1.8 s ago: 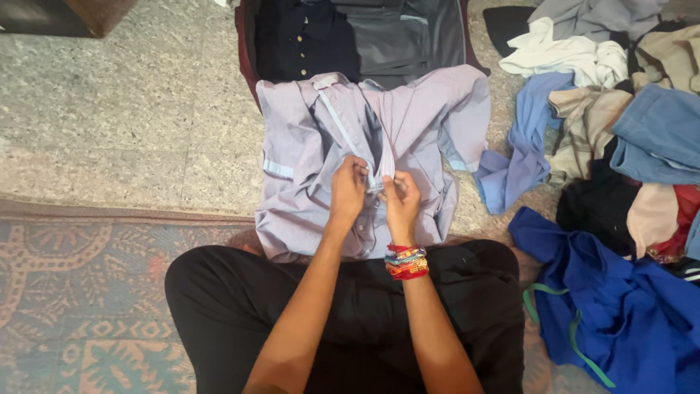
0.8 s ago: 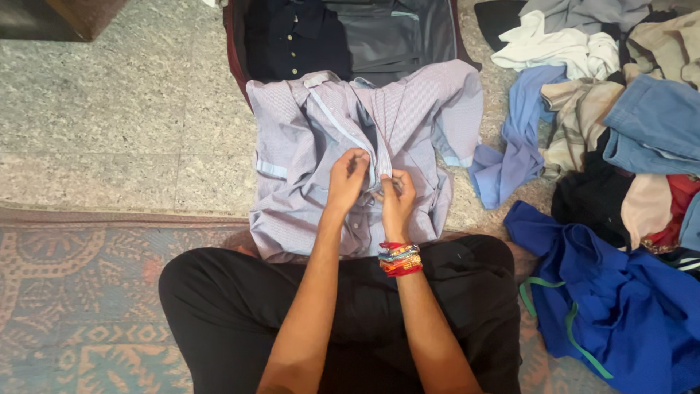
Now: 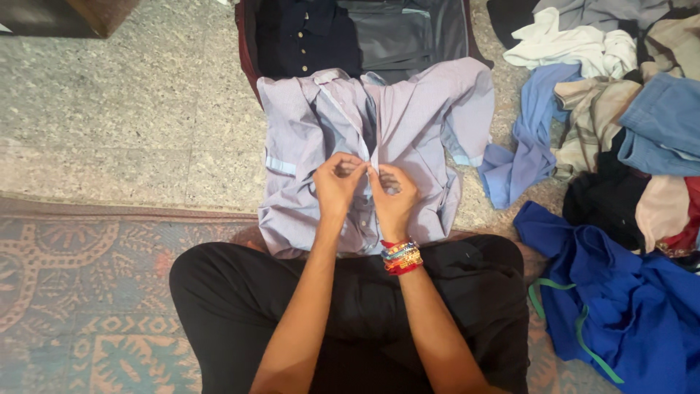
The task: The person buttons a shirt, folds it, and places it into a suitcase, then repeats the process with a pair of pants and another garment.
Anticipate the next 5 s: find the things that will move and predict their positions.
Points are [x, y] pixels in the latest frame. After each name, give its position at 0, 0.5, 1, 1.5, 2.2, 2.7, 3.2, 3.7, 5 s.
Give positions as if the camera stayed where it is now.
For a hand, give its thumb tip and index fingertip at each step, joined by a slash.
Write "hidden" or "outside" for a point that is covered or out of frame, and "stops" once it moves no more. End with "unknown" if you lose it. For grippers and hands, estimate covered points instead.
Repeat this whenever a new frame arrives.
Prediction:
left hand: [364, 164]/[359, 163] [357, 170]/[357, 166] [355, 170]/[356, 168] [357, 172]/[360, 170] [365, 174]/[367, 172] [374, 172]/[373, 167] [377, 179]/[377, 175] [377, 216]/[373, 207] [365, 168]/[360, 170]
right hand: [371, 170]/[377, 167] [368, 175]/[370, 164] [364, 179]/[368, 168] [369, 180]/[368, 172] [374, 174]/[375, 173] [385, 175]/[387, 173] [387, 174]/[386, 175] [370, 182]/[381, 169] [387, 172]/[390, 167]

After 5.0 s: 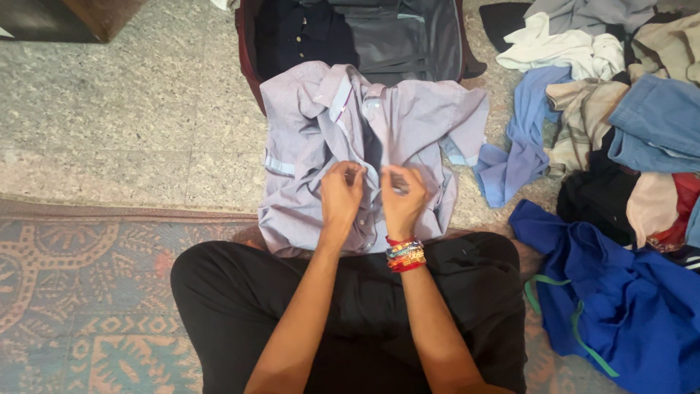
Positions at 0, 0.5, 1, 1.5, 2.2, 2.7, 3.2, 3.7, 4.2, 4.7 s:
left hand: [363, 169]/[359, 171] [361, 167]/[361, 166] [363, 167]/[362, 168] [363, 171]/[365, 170] [370, 168]/[371, 165] [367, 170]/[366, 168] [377, 202]/[377, 193] [374, 170]/[373, 161] [351, 164]/[346, 162] [366, 170]/[365, 167]
right hand: [385, 173]/[388, 169] [372, 173]/[374, 166] [374, 176]/[375, 166] [374, 176]/[376, 169] [377, 173]/[378, 169] [377, 170]/[379, 171] [383, 171]/[392, 162] [392, 167]/[391, 162] [398, 169]/[405, 163] [374, 175]/[379, 166]

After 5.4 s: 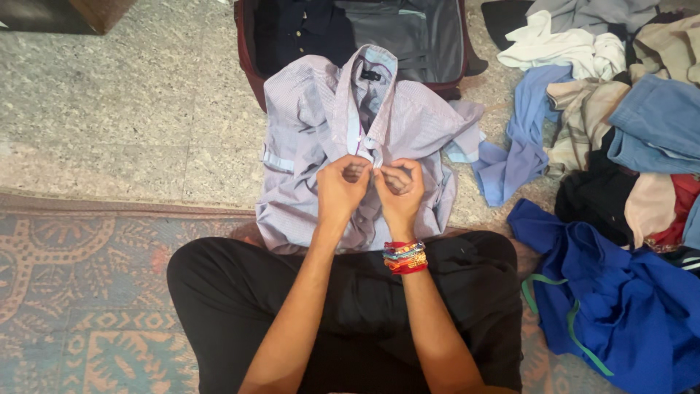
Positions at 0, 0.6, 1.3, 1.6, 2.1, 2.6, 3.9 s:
light lavender button-up shirt: [362, 153] [363, 154] [363, 155] [360, 154] [364, 154] [361, 158] [373, 164]
left hand: [369, 167]/[368, 163] [366, 172]/[369, 168] [369, 169]/[368, 166] [370, 169]/[371, 166] [381, 172]/[379, 166] [355, 103]/[342, 68] [329, 113]/[318, 116]
right hand: [377, 173]/[393, 164] [375, 176]/[399, 166] [377, 174]/[397, 174] [383, 172]/[389, 178] [391, 172]/[403, 168] [371, 104]/[391, 96] [460, 114]/[462, 89]

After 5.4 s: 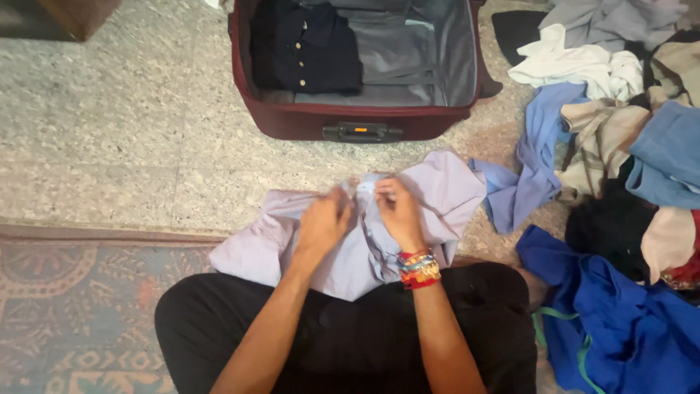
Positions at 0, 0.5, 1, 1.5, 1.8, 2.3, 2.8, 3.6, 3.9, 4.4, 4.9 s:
left hand: [351, 209]/[342, 200] [334, 214]/[340, 189] [353, 215]/[345, 189] [350, 204]/[346, 196] [347, 204]/[346, 192] [347, 197]/[344, 189] [346, 199]/[348, 188] [352, 196]/[354, 191] stops
right hand: [377, 197]/[377, 187] [375, 209]/[383, 199] [379, 201]/[382, 177] [359, 205]/[367, 187] [367, 206]/[368, 188] [363, 205]/[374, 196] [376, 196]/[375, 183] [366, 199]/[364, 191] [368, 198]/[365, 190] [366, 198]/[378, 189] [362, 201]/[373, 191]

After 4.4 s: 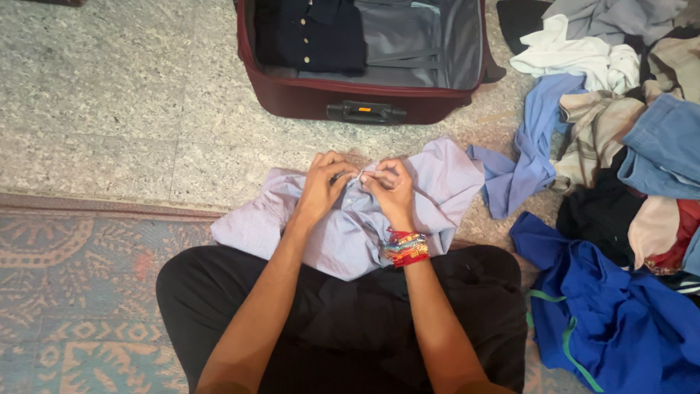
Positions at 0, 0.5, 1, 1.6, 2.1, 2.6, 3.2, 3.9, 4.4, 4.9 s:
left hand: [353, 176]/[356, 170] [352, 175]/[354, 169] [352, 179]/[351, 172] [350, 177]/[336, 167] [340, 182]/[332, 172] [345, 187]/[333, 173] [340, 193]/[336, 178] [344, 186]/[349, 179] [331, 192]/[322, 184] [332, 192]/[319, 181]
right hand: [365, 177]/[377, 168] [362, 179]/[373, 169] [356, 180]/[370, 171] [354, 180]/[373, 168] [350, 190]/[357, 167] [359, 189]/[354, 179] [348, 193]/[350, 190] [357, 185]/[354, 183] [361, 220]/[363, 220] [364, 185]/[384, 183]

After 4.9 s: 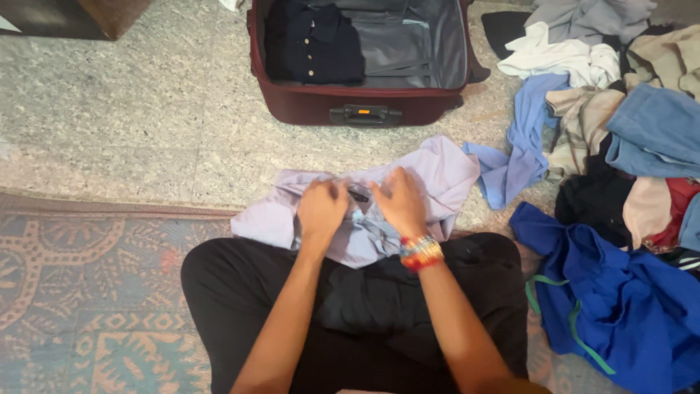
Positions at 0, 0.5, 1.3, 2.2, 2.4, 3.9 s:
light lavender button-up shirt: [358, 211] [361, 206] [374, 205] [369, 165] [366, 186] [568, 136]
left hand: [341, 195]/[329, 184] [331, 152]/[329, 145] [346, 156]/[338, 149] [324, 123]/[297, 98] [304, 117]/[294, 96] unknown
right hand: [370, 185]/[389, 184] [415, 173]/[417, 168] [440, 162]/[450, 157] [422, 149]/[420, 123] [445, 132]/[447, 119] [530, 306]/[516, 267]

